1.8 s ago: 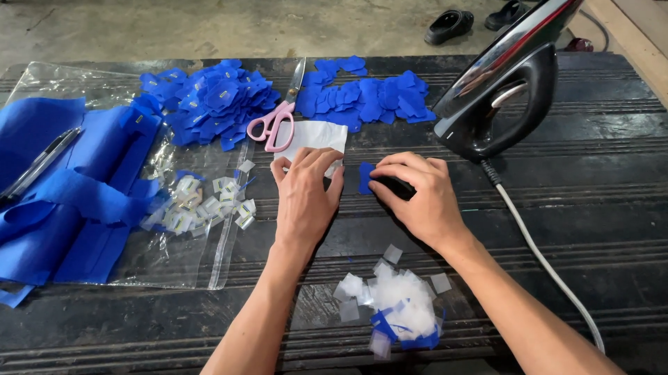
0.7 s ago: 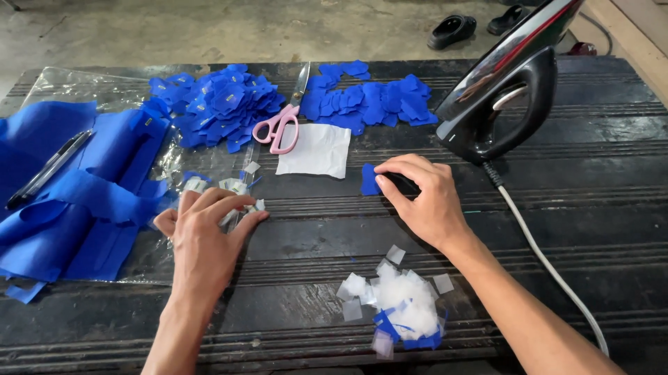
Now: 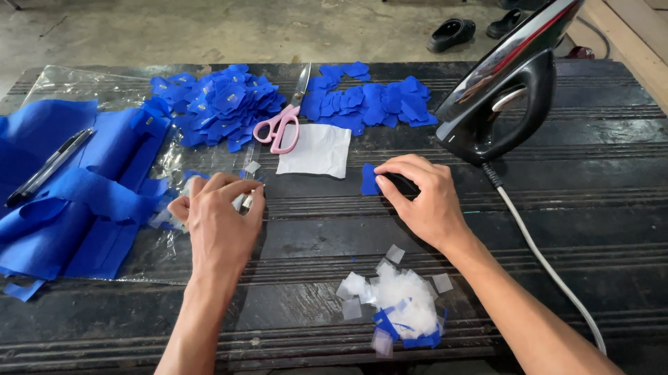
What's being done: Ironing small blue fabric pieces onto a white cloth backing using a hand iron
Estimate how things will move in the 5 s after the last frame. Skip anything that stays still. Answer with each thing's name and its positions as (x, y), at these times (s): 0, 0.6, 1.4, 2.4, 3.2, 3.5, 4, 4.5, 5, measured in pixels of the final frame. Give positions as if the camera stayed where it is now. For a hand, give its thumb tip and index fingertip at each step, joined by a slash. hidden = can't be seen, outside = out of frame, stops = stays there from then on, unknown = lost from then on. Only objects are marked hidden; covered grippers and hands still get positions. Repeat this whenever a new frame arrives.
small clear label square: (259, 189) (289, 155) (379, 171) stops
left hand: (260, 191)/(263, 189) (284, 166)/(290, 158) (372, 177)/(376, 163) (373, 182)/(374, 174) (369, 177)/(373, 167) stops

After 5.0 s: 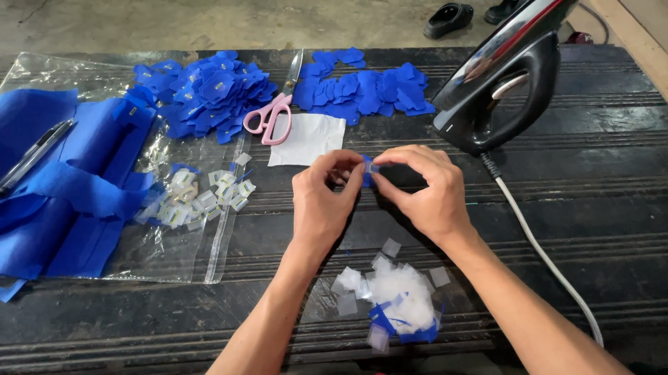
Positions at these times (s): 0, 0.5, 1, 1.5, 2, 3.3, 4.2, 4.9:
left hand: (363, 168)/(364, 160) (357, 180)/(357, 160) (361, 180)/(362, 155) (357, 182)/(360, 160) (357, 188)/(361, 160) (358, 189)/(361, 162) (361, 187)/(361, 161) (349, 179)/(352, 149)

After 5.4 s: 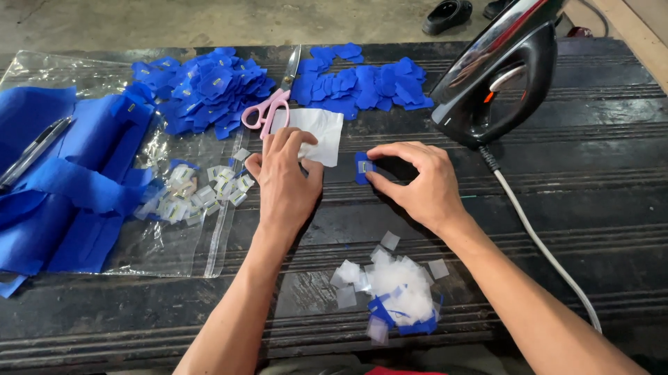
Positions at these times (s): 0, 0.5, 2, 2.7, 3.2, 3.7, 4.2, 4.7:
black and chrome hand iron: (499, 72) (499, 72) (499, 72) (499, 72) (499, 72) (500, 66) (439, 83) (448, 146)
white cloth square: (311, 135) (311, 130) (366, 169) stops
left hand: (307, 168)/(314, 149) (310, 161)/(313, 146) (342, 169)/(334, 155) (363, 182)/(357, 160) (362, 184)/(357, 159) (366, 181)/(358, 159) (362, 187)/(357, 159) (368, 190)/(352, 156)
right hand: (368, 173)/(368, 154) (368, 172)/(368, 155) (400, 150)/(393, 143) (389, 163)/(390, 157) (457, 126)/(465, 125) (529, 79)/(524, 91) (447, 53)/(468, 72) (431, 111)/(465, 114)

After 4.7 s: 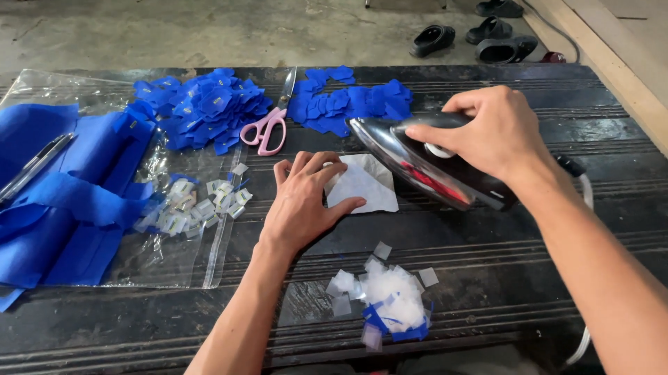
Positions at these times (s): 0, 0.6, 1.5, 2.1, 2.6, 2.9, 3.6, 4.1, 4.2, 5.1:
black and chrome hand iron: (433, 161) (439, 185) (434, 183) (436, 190) (433, 184) (436, 191) (459, 77) (468, 84) (469, 85) (472, 94)
right hand: (417, 130)/(447, 133) (414, 173)/(444, 155) (413, 171)/(440, 149) (416, 179)/(442, 153) (414, 172)/(440, 146) (416, 179)/(440, 160) (485, 60)/(492, 78) (492, 79)/(491, 92) (489, 80)/(488, 94) (484, 136)/(517, 146)

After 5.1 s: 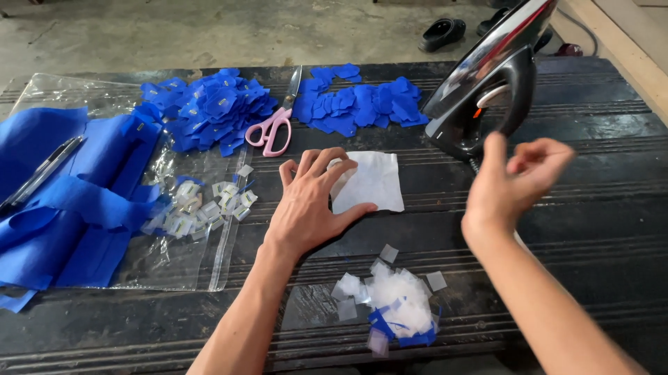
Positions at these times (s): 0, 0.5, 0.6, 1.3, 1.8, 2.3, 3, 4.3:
white cloth square: (367, 182) (363, 178) (361, 176) (357, 160) (326, 152) (322, 157) (311, 148) (311, 148)
left hand: (372, 209)/(355, 169) (365, 203)/(358, 189) (361, 197)/(359, 188) (346, 174)/(347, 170) (323, 169)/(321, 168) (334, 161)/(311, 158) (360, 189)/(354, 166) (357, 195)/(356, 175)
right hand: (496, 136)/(531, 146) (408, 166)/(407, 158) (407, 169)/(406, 162) (378, 186)/(366, 179) (376, 187)/(373, 186) (377, 188)/(372, 187) (372, 181)/(371, 171) (364, 187)/(368, 174)

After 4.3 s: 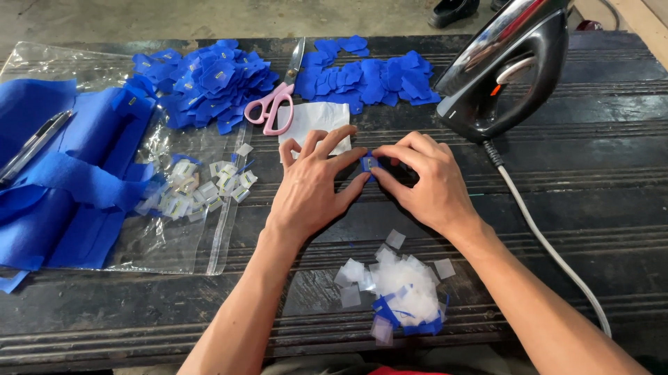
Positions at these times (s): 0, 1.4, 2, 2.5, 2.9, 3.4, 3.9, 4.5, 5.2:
small blue fabric piece: (369, 165) (371, 168) (372, 144) (379, 141) (379, 142) (376, 149) (231, 52) hidden hidden
small clear label square: (371, 162) (379, 232) stops
left hand: (363, 177)/(363, 156) (363, 179)/(361, 162) (353, 160)/(351, 151) (368, 162)/(367, 162) (367, 161)/(365, 164) (367, 163)/(362, 166) (223, 62)/(232, 77) (185, 82)/(181, 93) (345, 145)/(339, 135)
right hand: (370, 169)/(375, 155) (376, 168)/(377, 128) (374, 147)/(376, 116) (373, 148)/(382, 115) (367, 154)/(383, 117) (375, 146)/(380, 124) (386, 142)/(377, 136) (388, 145)/(374, 141) (376, 150)/(367, 136)

